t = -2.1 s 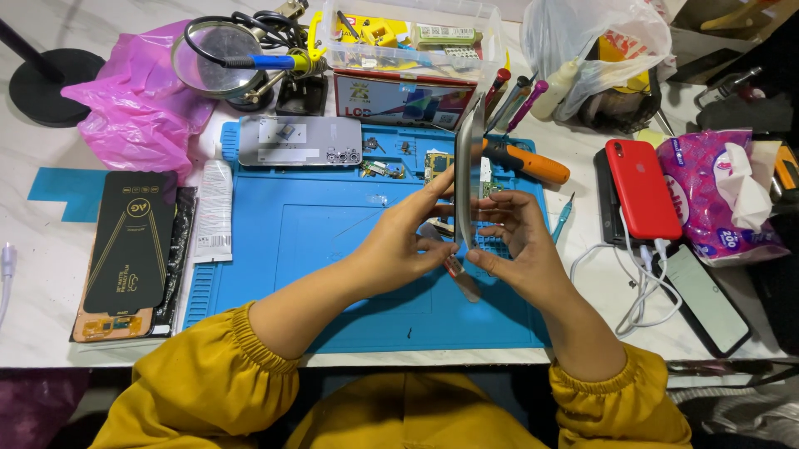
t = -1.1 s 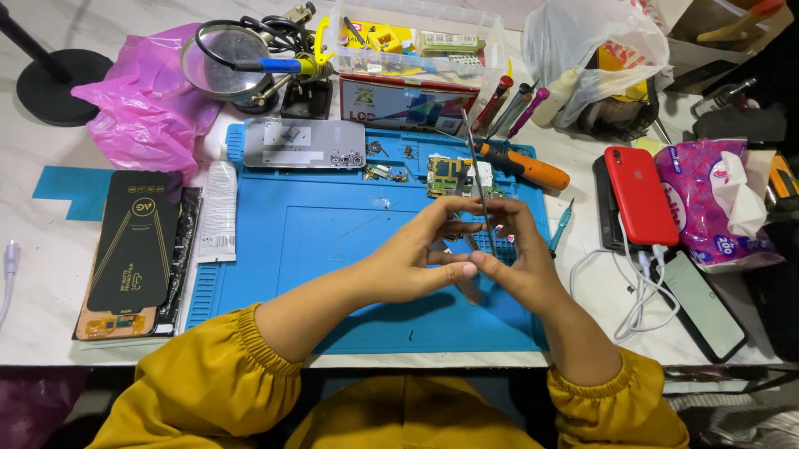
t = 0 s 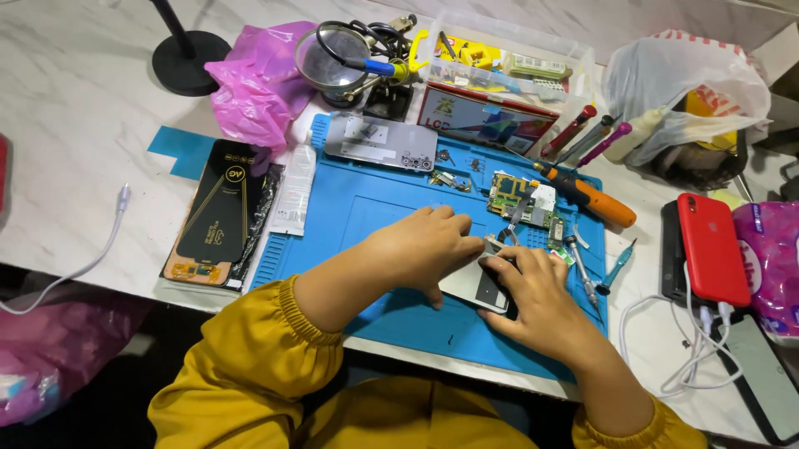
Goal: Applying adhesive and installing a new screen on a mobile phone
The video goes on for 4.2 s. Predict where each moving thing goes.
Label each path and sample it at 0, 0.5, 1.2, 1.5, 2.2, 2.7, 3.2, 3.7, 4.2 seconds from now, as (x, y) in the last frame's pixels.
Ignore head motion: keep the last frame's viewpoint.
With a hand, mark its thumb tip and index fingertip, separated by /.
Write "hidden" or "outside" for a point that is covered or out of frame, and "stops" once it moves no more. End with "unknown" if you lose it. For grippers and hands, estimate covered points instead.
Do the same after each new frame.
white backlight sheet stack: hidden hidden hidden (466, 245) (503, 241) (504, 227) (517, 228) (506, 233) (511, 231)
B-7000 glue tube: (293, 190) (293, 190) (293, 190) (293, 190) (293, 190) (293, 190) (293, 190) (293, 190) (300, 158)
left hand: (433, 306)/(471, 249) (431, 284)/(470, 242) (421, 282)/(459, 236) (435, 291)/(468, 237) (472, 178)/(470, 178) (468, 195)/(474, 200) (478, 203)/(474, 205) (471, 196)/(468, 211) (393, 140)/(383, 133)
right hand: (486, 316)/(487, 267) (518, 294)/(513, 248) (492, 302)/(498, 252) (496, 301)/(501, 250) (545, 246)/(541, 242) (548, 254)/(552, 233) (567, 234)/(569, 236) (554, 241)/(553, 238) (559, 239)/(559, 232)

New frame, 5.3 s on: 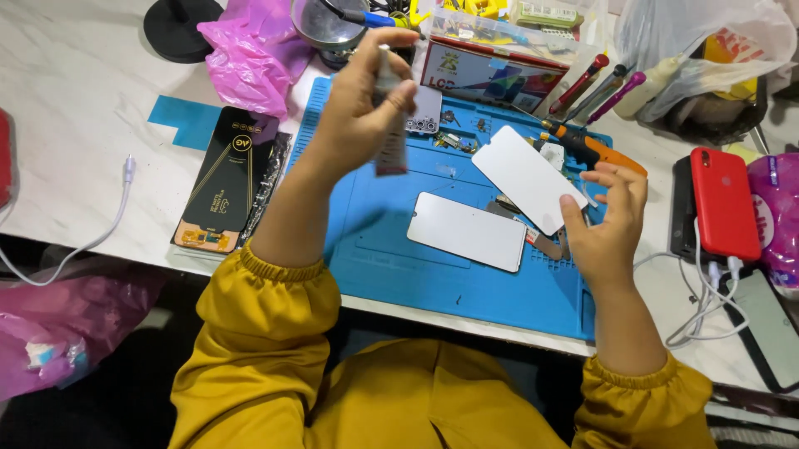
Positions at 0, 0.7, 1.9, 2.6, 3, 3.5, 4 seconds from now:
B-7000 glue tube: (391, 118) (546, 183) (594, 206) (591, 205) (591, 212) (583, 209) (582, 206)
small white glue cap: (383, 52) (484, 154) (515, 207) (517, 218) (508, 209) (506, 212) (502, 215)
left hand: (414, 86)/(413, 41) (494, 158)/(494, 151) (528, 207)/(499, 207) (530, 233)/(516, 199) (517, 207)/(507, 209) (512, 215)/(505, 206) (517, 235)/(508, 205)
right hand: (567, 198)/(583, 177) (612, 189)/(596, 193) (596, 213)/(590, 193) (593, 216)/(590, 199) (584, 217)/(590, 202) (584, 212)/(587, 204) (584, 209)/(589, 201)

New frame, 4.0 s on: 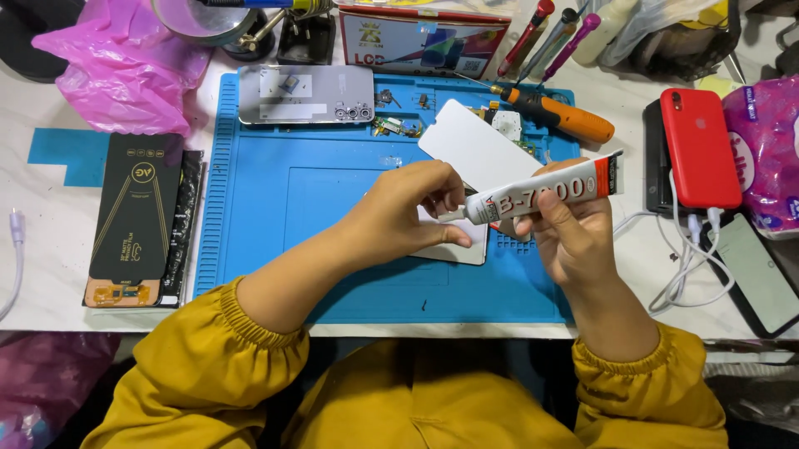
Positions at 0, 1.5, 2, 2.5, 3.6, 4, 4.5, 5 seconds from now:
phone screen panel: (443, 244) (443, 244) (443, 244) (438, 233) (490, 225) stops
B-7000 glue tube: (539, 192) (626, 162) (643, 151) (622, 164) (569, 260) (565, 262) (559, 265) (560, 266)
small white glue cap: (451, 216) hidden hidden (339, 166) stops
left hand: (472, 235)/(456, 203) (411, 203)/(400, 234) (403, 184)/(402, 150) (426, 267)/(434, 202) (474, 233)/(484, 230) (473, 235)/(478, 238) (477, 238)/(474, 247) (478, 235)/(474, 246)
right hand: (544, 193)/(548, 182) (586, 155)/(584, 136) (616, 138)/(613, 121) (591, 156)/(586, 136) (513, 235)/(530, 214) (509, 242)/(527, 222) (500, 243)/(513, 224) (505, 240)/(516, 224)

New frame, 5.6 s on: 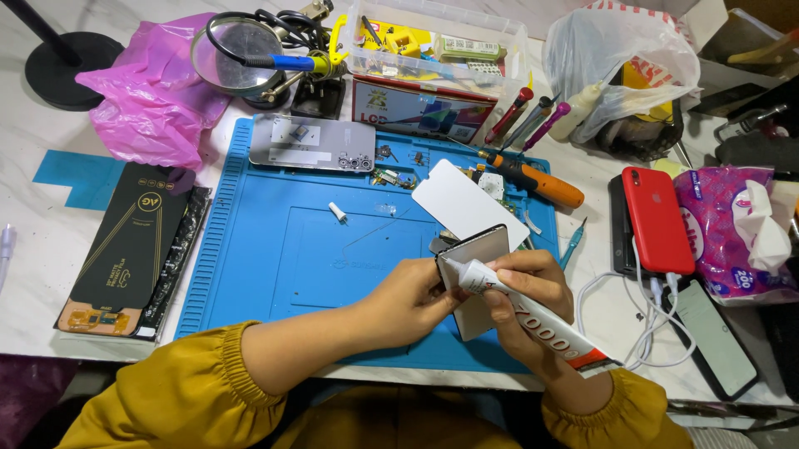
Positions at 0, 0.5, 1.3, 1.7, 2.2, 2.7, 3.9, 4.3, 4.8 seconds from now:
phone screen panel: (478, 281) (477, 281) (477, 281) (477, 279) (476, 278) (475, 277) (474, 269) (470, 258) (461, 241)
B-7000 glue tube: (538, 317) (542, 317) (557, 315) (569, 313) (583, 306) (593, 306) (588, 310) stops
left hand: (464, 286)/(460, 296) (460, 288)/(463, 293) (465, 284)/(468, 292) (464, 283)/(456, 295) (463, 283)/(457, 295) (465, 281)/(469, 288) (460, 278)/(466, 283) (458, 270)/(466, 279) (452, 255)/(466, 255)
right hand: (490, 289)/(500, 277) (496, 286)/(509, 274) (511, 277)/(526, 271) (520, 271)/(535, 264) (534, 261)/(549, 255) (555, 258)/(571, 253) (545, 261)/(559, 256) stops

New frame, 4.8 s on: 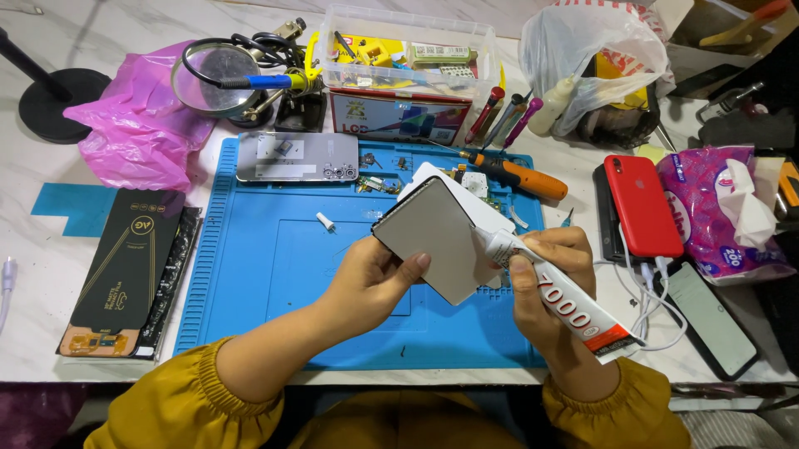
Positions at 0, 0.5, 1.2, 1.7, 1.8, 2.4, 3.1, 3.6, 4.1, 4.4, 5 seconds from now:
phone screen panel: (437, 239) (421, 224) (407, 207) (399, 198) (399, 198) (419, 201) (463, 264) (462, 265) (461, 262) (459, 259) (450, 243)
B-7000 glue tube: (564, 297) (564, 295) (566, 285) (569, 282) (569, 283) (575, 300) (525, 312) stops
left hand: (429, 254)/(443, 253) (419, 242)/(433, 235) (395, 222)/(407, 211) (384, 216)/(392, 204) (381, 217)/(388, 203) (399, 237)/(407, 202) (444, 297)/(470, 275) (438, 294)/(465, 271) (433, 293)/(464, 261) (433, 290)/(462, 257) (426, 279)/(455, 245)
right hand: (519, 254)/(529, 246) (520, 253)/(532, 244) (521, 244)/(533, 237) (526, 238)/(536, 234) (527, 236)/(539, 233) (532, 265)/(557, 256) (478, 282)/(486, 271) (473, 284)/(480, 272) stops

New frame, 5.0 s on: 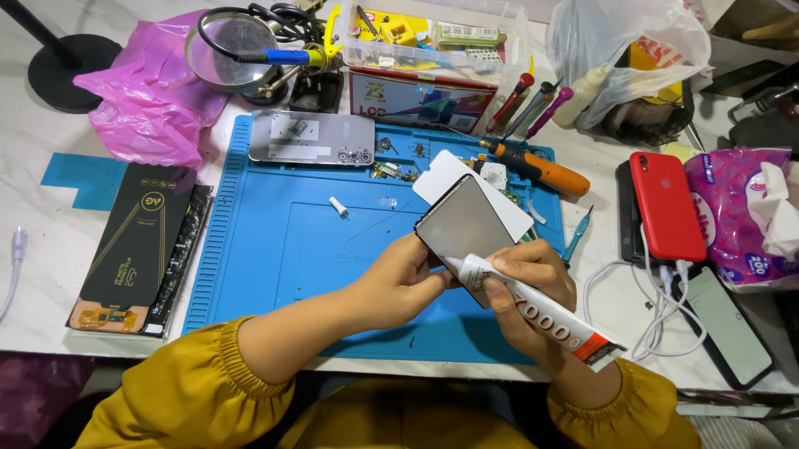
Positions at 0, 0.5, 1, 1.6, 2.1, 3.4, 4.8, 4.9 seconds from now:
phone screen panel: (468, 236) (459, 218) (454, 207) (440, 190) (425, 175) (422, 173) (448, 286) (445, 289)
B-7000 glue tube: (541, 313) (542, 312) (546, 311) (556, 307) (569, 306) (590, 298) (652, 265) (651, 266)
left hand: (441, 272)/(473, 239) (435, 263)/(466, 231) (432, 249)/(456, 222) (420, 233)/(431, 195) (409, 220)/(411, 183) (408, 220)/(407, 181) (408, 260)/(450, 238) (407, 237)/(429, 229)
right hand: (493, 280)/(497, 269) (496, 277)/(500, 266) (498, 275)/(501, 263) (500, 271)/(506, 262) (516, 265)/(524, 254) (539, 249)/(548, 243) (617, 220)/(639, 215) (614, 221)/(635, 214)

